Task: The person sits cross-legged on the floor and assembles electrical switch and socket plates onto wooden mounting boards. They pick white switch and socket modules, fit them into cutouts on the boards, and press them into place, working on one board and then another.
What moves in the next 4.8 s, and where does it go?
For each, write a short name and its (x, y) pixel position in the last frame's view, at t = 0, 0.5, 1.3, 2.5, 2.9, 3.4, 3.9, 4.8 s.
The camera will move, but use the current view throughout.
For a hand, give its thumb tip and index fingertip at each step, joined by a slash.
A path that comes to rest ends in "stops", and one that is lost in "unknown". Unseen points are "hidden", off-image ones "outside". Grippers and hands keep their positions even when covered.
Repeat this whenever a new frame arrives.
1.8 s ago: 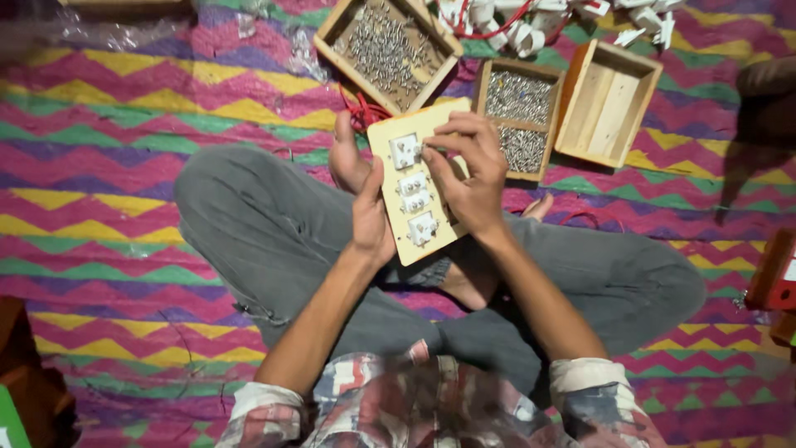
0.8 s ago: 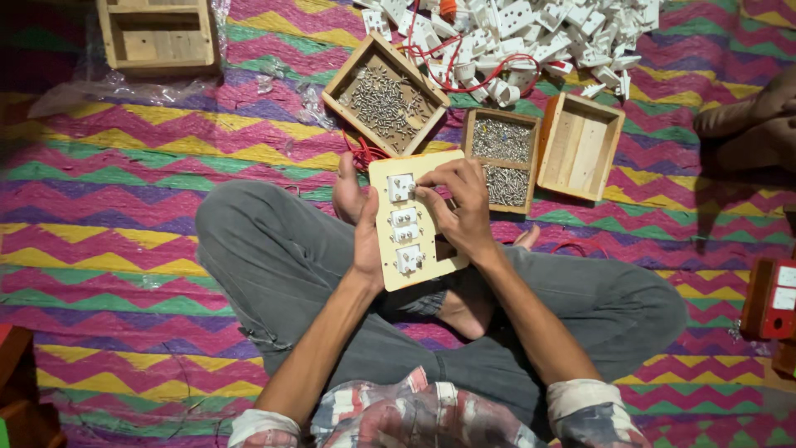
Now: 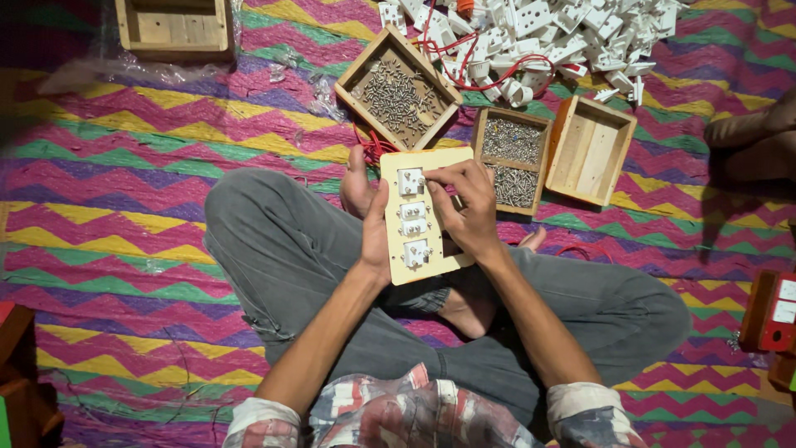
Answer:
cream switchboard plate with white modules: (430, 215) (432, 217) (401, 195) (410, 200) (413, 202) (416, 204) stops
left hand: (383, 182)/(424, 181) (385, 183)/(426, 179) (349, 181)/(399, 164) (363, 178)/(393, 158) (367, 182)/(407, 166) (369, 185)/(392, 165) (370, 186)/(381, 161) (365, 182)/(396, 158)
right hand: (431, 188)/(429, 176) (428, 188)/(429, 173) (538, 144)/(540, 139) (516, 131)/(518, 133) (452, 164)/(453, 155) (418, 180)/(419, 170) (418, 181)/(421, 170) (418, 206)/(418, 178)

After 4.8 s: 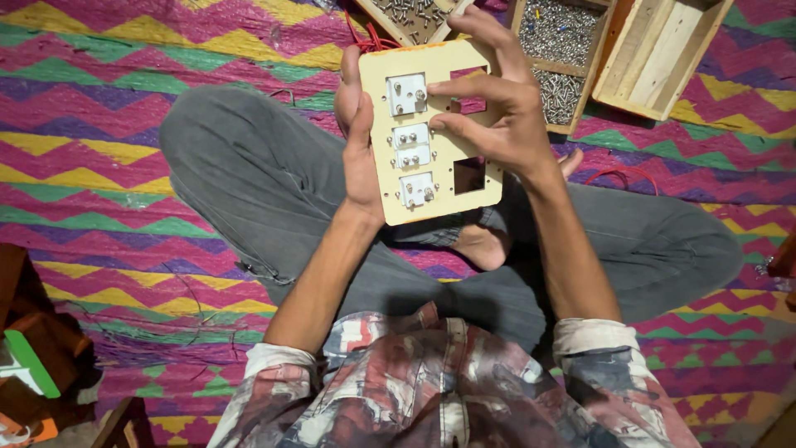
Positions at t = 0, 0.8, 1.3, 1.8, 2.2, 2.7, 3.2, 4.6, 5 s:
cream switchboard plate with white modules: (433, 132) (436, 133) (436, 124) (352, 97) (350, 100) (384, 113) (423, 115) (447, 129) (449, 133)
left hand: (364, 96)/(404, 61) (370, 98)/(409, 66) (363, 95)/(408, 64) (280, 101)/(336, 67) (271, 99)/(332, 73) (307, 86)/(386, 68) (364, 89)/(414, 64) (392, 97)/(429, 71) (388, 95)/(436, 70)
right hand: (431, 129)/(433, 91) (435, 104)/(446, 84) (472, 73)/(479, 63) unknown

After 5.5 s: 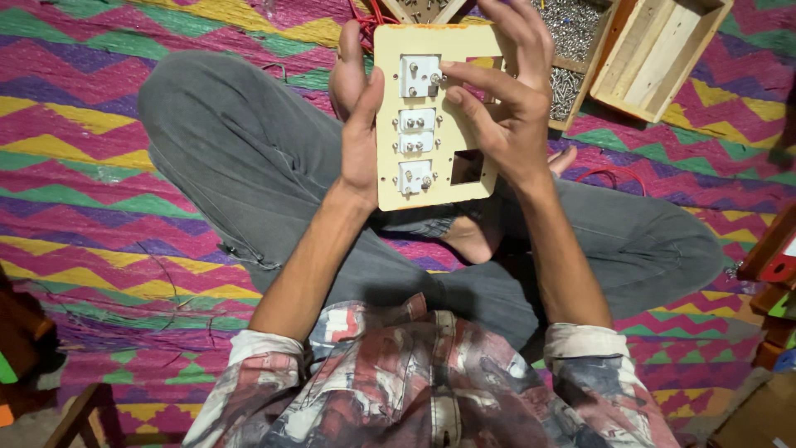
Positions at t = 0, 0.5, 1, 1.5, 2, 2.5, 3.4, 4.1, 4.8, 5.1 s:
left hand: (374, 76)/(371, 24) (382, 80)/(374, 31) (386, 84)/(383, 35) (393, 87)/(429, 63) (392, 84)/(439, 62) (385, 81)/(435, 61) (382, 78)/(418, 43) (385, 79)/(434, 57) stops
right hand: (444, 96)/(446, 72) (450, 90)/(459, 79) (453, 92)/(463, 82) (452, 88)/(466, 76) (455, 88)/(463, 75) (452, 87)/(461, 76) (438, 113)/(460, 91) (444, 102)/(469, 79) (451, 94)/(456, 80) (452, 93)/(460, 82)

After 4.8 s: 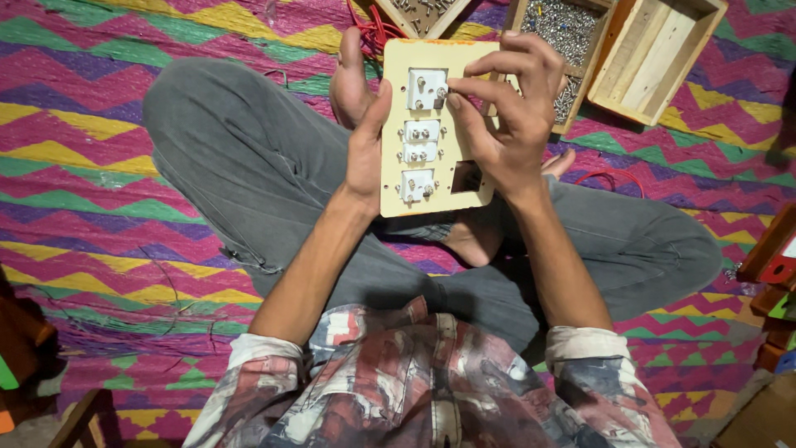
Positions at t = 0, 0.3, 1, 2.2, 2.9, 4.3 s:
left hand: (384, 87)/(431, 64) (385, 85)/(433, 64) (385, 87)/(434, 66) (382, 85)/(430, 70) (382, 83)/(432, 69) (399, 88)/(447, 88)
right hand: (451, 99)/(456, 86) (452, 98)/(460, 87) (446, 105)/(463, 84) (453, 97)/(463, 81) (456, 104)/(468, 87) (463, 107)/(474, 90)

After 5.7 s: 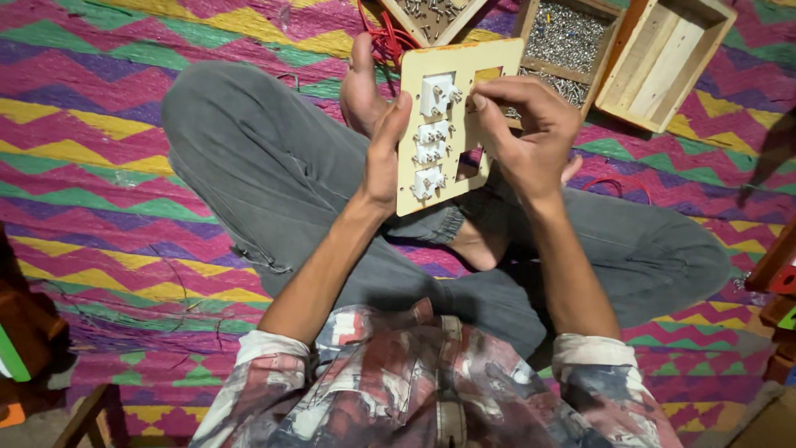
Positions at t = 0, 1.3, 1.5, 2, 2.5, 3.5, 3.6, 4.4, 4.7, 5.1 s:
left hand: (402, 95)/(441, 72) (402, 97)/(447, 80) (404, 99)/(448, 83) (405, 98)/(449, 82) (400, 94)/(444, 78) (402, 98)/(447, 80) (402, 98)/(448, 81) (395, 94)/(444, 74) (389, 92)/(439, 73) (381, 89)/(429, 67)
right hand: (480, 100)/(483, 86) (464, 103)/(470, 90) (463, 105)/(471, 93) (465, 105)/(473, 91) (460, 103)/(473, 93) (460, 107)/(473, 94) (460, 107)/(474, 94) (448, 120)/(483, 92) (451, 114)/(470, 103) (503, 88)/(518, 87)

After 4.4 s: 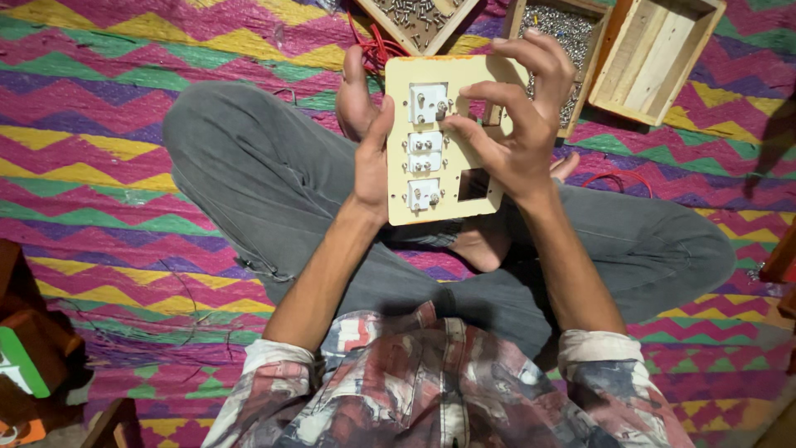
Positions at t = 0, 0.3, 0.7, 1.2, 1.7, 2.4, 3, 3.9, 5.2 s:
cream switchboard plate with white modules: (450, 138) (444, 139) (438, 128) (444, 133) (448, 137) (450, 141) (310, 102) (337, 94) (362, 98)
left hand: (386, 102)/(434, 80) (381, 100)/(429, 79) (373, 98)/(419, 74) (379, 101)/(413, 73) (391, 106)/(428, 84) (374, 98)/(430, 83) (201, 118)/(245, 76) (238, 97)/(304, 50) (274, 94)/(348, 58)
right hand: (440, 125)/(472, 95) (442, 119)/(460, 106) (492, 91)/(506, 88) (479, 92)/(506, 47) (451, 104)/(497, 47) (538, 58)/(478, 73) (440, 113)/(447, 101) (497, 49)/(500, 40) outside

